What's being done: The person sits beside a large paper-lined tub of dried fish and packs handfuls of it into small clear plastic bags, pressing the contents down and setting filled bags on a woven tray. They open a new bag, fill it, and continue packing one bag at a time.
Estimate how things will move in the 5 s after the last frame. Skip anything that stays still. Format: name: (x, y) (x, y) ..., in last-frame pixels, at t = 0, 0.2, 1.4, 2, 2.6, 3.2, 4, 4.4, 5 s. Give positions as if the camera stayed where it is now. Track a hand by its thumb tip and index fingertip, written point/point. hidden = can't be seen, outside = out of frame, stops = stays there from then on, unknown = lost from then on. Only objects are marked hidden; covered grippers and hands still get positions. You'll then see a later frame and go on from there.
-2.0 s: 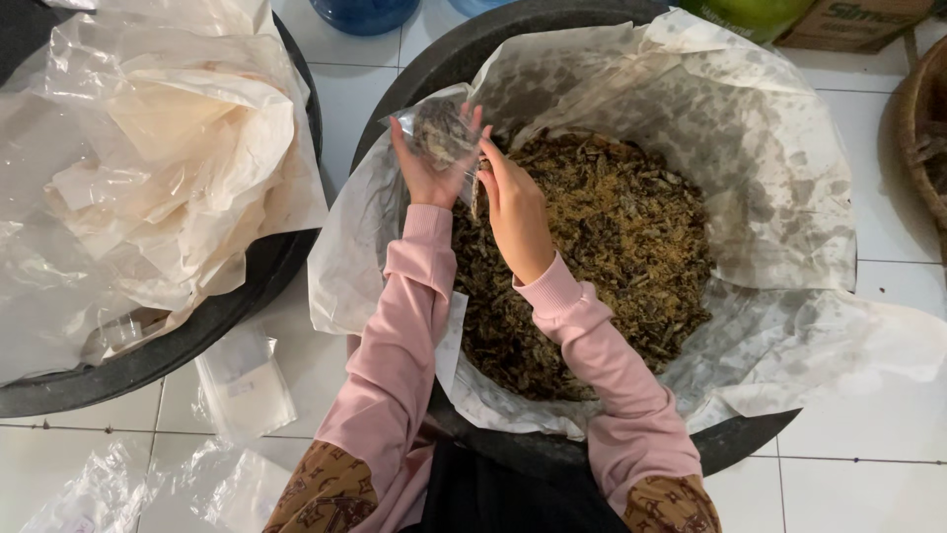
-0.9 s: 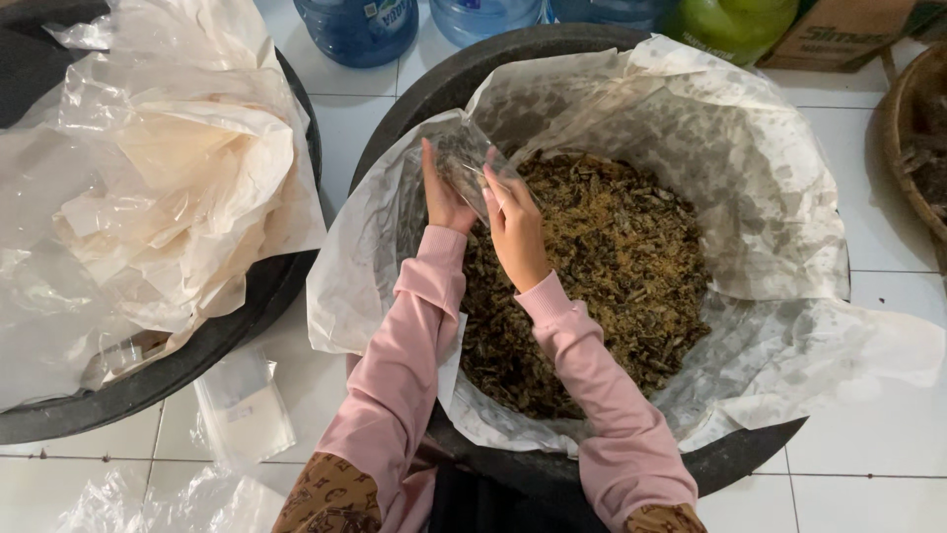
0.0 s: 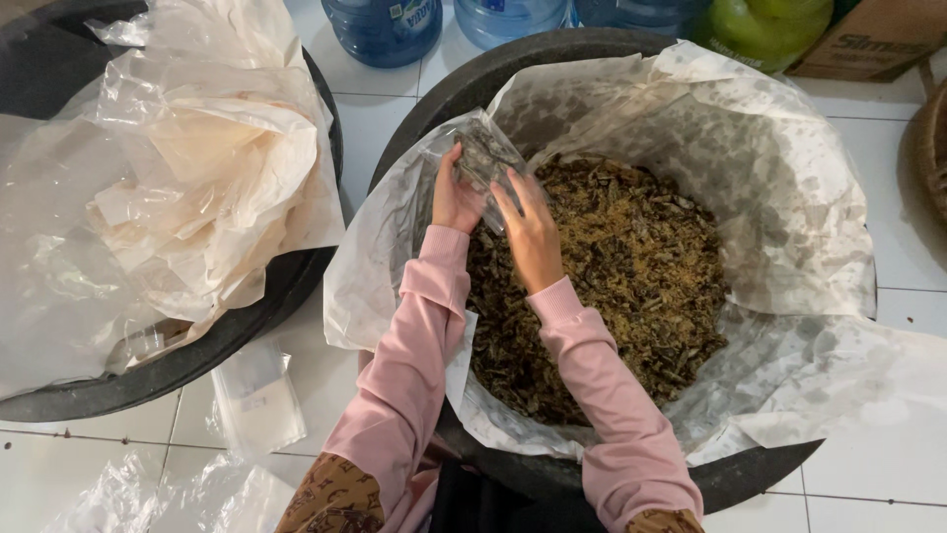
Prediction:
small clear plastic bag of dried fish: (488, 163) (490, 171) (513, 203) (494, 198) (506, 196) (497, 192) (486, 175) (496, 179) (514, 179)
piece of dried fish: hidden hidden hidden hidden hidden (536, 279) (502, 218) (504, 212) hidden
left hand: (456, 137)/(474, 131) (459, 139)/(479, 136) (491, 168)/(520, 171) (469, 166)/(495, 162) (476, 168)/(499, 175) (457, 161)/(474, 172) (441, 153)/(492, 140) (450, 152)/(503, 143) (481, 163)/(527, 163)
right hand: (515, 213)/(500, 181) (521, 209)/(519, 177) (537, 246)/(517, 220) (525, 308)/(522, 302) (467, 321)/(457, 293) (530, 281)/(529, 269) (509, 227)/(514, 212) (525, 220)/(521, 205) (499, 234)/(507, 209)

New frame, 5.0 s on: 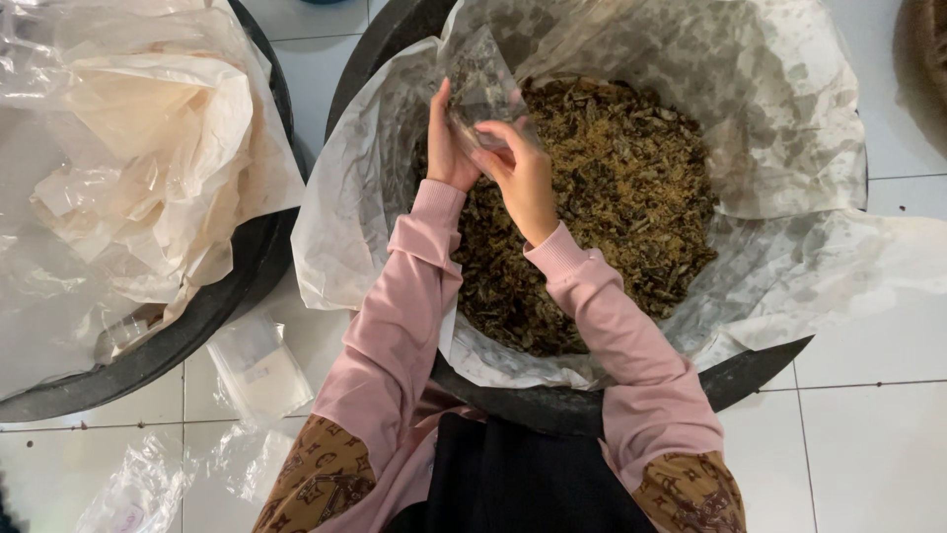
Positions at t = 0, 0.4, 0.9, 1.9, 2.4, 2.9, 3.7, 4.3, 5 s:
small clear plastic bag of dried fish: (481, 89) (484, 95) (500, 105) (450, 88) (453, 102) (453, 105) (445, 104) (455, 110) (455, 107)
piece of dried fish: hidden hidden hidden hidden (515, 167) (475, 96) (459, 96) hidden hidden
left hand: (441, 76)/(494, 70) (445, 78)/(500, 68) (464, 80)/(515, 78) (410, 66)/(448, 64) (414, 68)/(448, 65) (423, 70)/(461, 70) (414, 74)/(451, 69) stops
right hand: (474, 154)/(478, 124) (481, 162)/(473, 127) (500, 163)/(482, 128) (466, 138)/(447, 118) (513, 169)/(510, 163) (489, 118)/(482, 104) (493, 123)/(478, 109) (478, 254)/(473, 242) (441, 259)/(431, 237)

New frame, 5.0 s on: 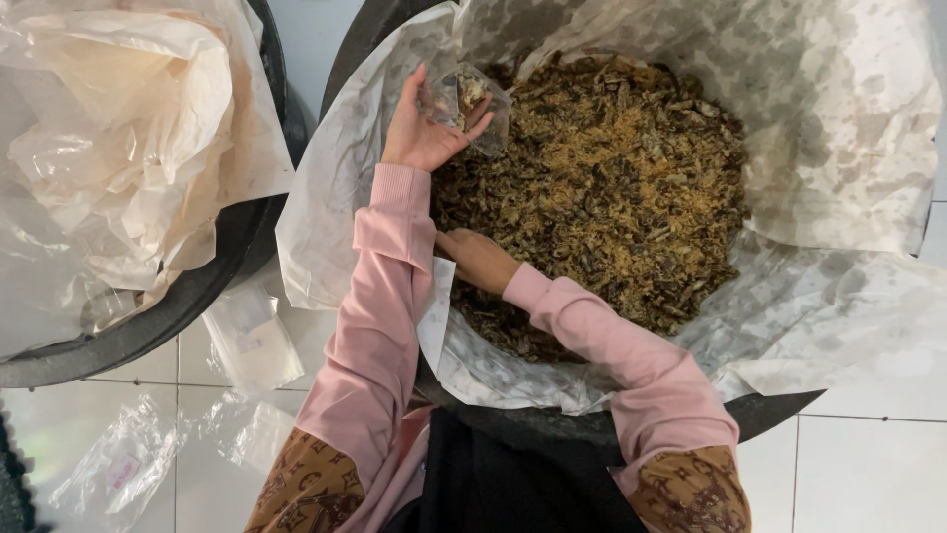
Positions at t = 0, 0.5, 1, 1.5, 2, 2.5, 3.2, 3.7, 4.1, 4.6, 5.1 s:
small clear plastic bag of dried fish: (465, 101) (507, 120) (520, 128) (511, 121) (501, 115) (495, 114) (500, 116) (512, 122) (535, 133) (583, 136) (582, 126)
piece of dried fish: hidden (538, 184) (532, 135) (534, 134) hidden hidden hidden hidden hidden hidden hidden
piece of dried fish: hidden hidden hidden hidden hidden hidden hidden hidden (612, 229) (601, 178) hidden
left hand: (422, 59)/(464, 60) (480, 73)/(518, 80) (505, 84)/(539, 97) (485, 78)/(527, 78) (470, 78)/(508, 78) (461, 75)/(500, 77) (466, 78)/(508, 79) (481, 81)/(521, 87) (508, 89)/(547, 92) (541, 110)/(585, 102) (557, 117)/(590, 113)
right hand: (438, 263)/(429, 240) (546, 212)/(556, 191) (536, 147)/(546, 145) (564, 181)/(564, 163) (573, 271)/(570, 258) (556, 336)/(531, 324) (551, 323)/(542, 322) (583, 314)/(583, 285) (631, 250)/(653, 233) (598, 213)/(616, 195) (600, 205)/(592, 165)

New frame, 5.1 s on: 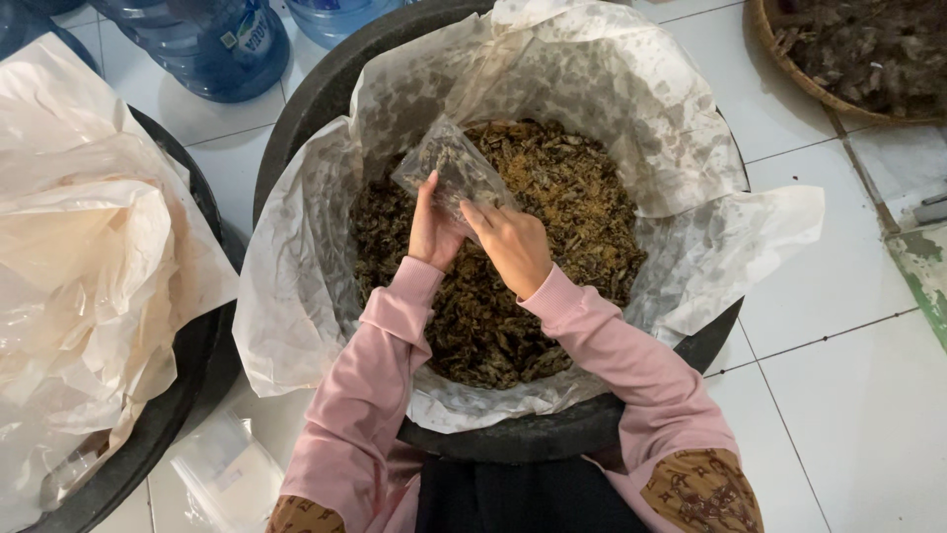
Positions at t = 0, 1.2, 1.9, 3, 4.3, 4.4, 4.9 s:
small clear plastic bag of dried fish: (451, 175) (412, 187) (415, 183) (455, 192) (431, 195) stops
left hand: (431, 174)/(457, 166) (367, 176)/(398, 173) (372, 174)/(400, 164) (442, 184)/(462, 181) (399, 186)/(420, 182) (404, 186)/(423, 183) (405, 185)/(428, 181)
right hand: (485, 227)/(467, 199) (534, 313)/(533, 305) (519, 285)/(511, 281) (509, 196)/(501, 184) (528, 348)/(511, 339) (536, 358)/(515, 349) (505, 329)/(502, 324)

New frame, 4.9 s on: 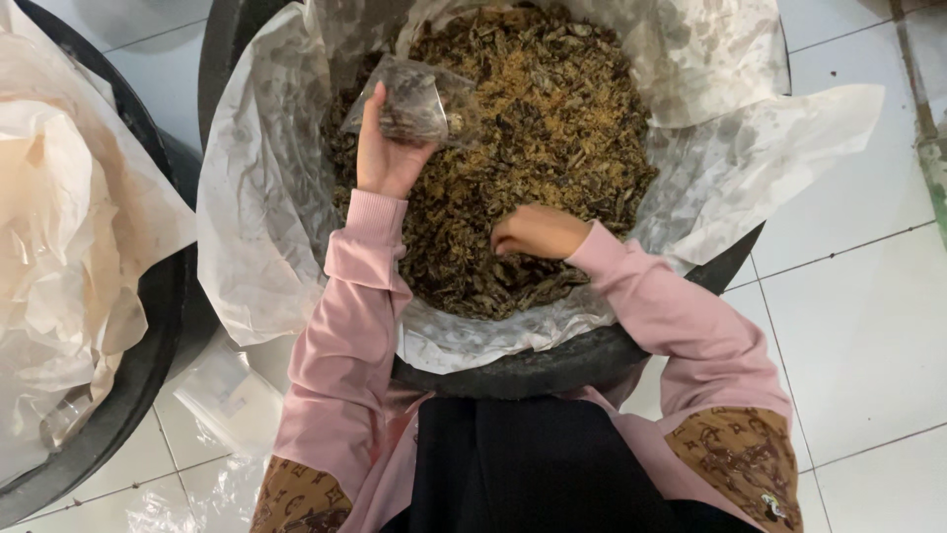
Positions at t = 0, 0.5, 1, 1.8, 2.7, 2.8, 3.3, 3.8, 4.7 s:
small clear plastic bag of dried fish: (416, 104) (427, 94) (451, 83) (429, 98) (427, 100) (425, 99) (427, 102) (427, 102) (443, 87)
piece of dried fish: (500, 249) (474, 114) hidden hidden hidden hidden hidden hidden hidden
left hand: (375, 89)/(404, 83) (390, 88)/(421, 85) (431, 89)/(454, 85) (388, 88)/(412, 86) (384, 90)/(411, 95) (384, 90)/(409, 95) (384, 94)/(409, 99) (385, 94)/(411, 96) (409, 88)/(440, 79)
right hand: (498, 254)/(494, 248) (502, 133)/(511, 111) (477, 114)/(482, 98) (505, 142)/(504, 134) (536, 242)/(534, 243) (537, 245)/(535, 245) (547, 269)/(542, 256) (538, 232)/(527, 226) (483, 92)/(491, 91)

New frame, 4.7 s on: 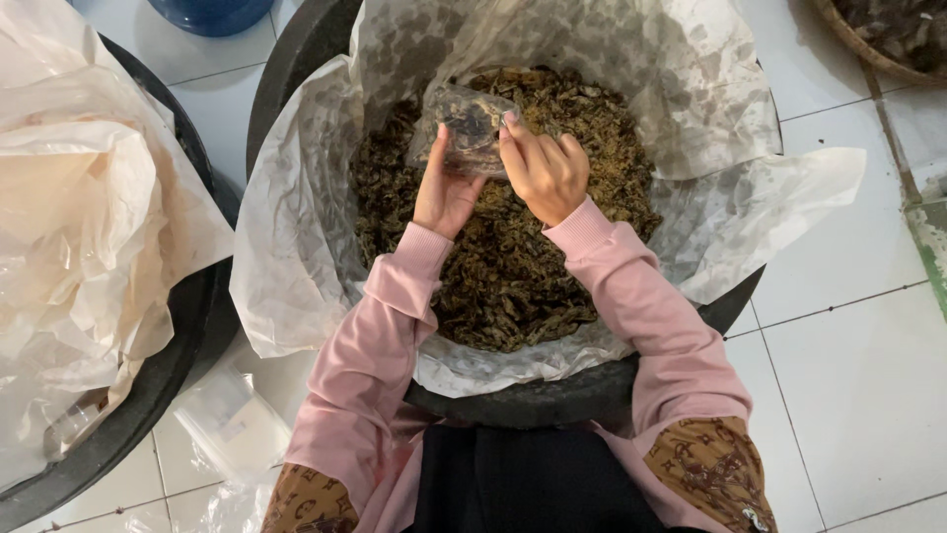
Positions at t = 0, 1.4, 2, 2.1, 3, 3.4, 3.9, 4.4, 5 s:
small clear plastic bag of dried fish: (469, 130) (478, 148) (473, 165) (477, 166) (637, 184) (946, 291) (786, 293) (760, 274) (753, 278)
left hand: (438, 129)/(465, 124) (452, 143)/(473, 137) (450, 151)/(466, 148) (457, 151)/(474, 148) (543, 206)/(568, 196) (511, 229)/(522, 204) (399, 219)/(408, 202) (385, 218)/(392, 202) (369, 212)/(380, 198)
right hand: (506, 135)/(514, 135) (513, 197)/(505, 191) (512, 184)/(510, 187) (498, 196)/(508, 201) (687, 209)/(666, 215) outside (816, 314)/(790, 315) (760, 270)/(741, 280) (840, 289)/(832, 285)

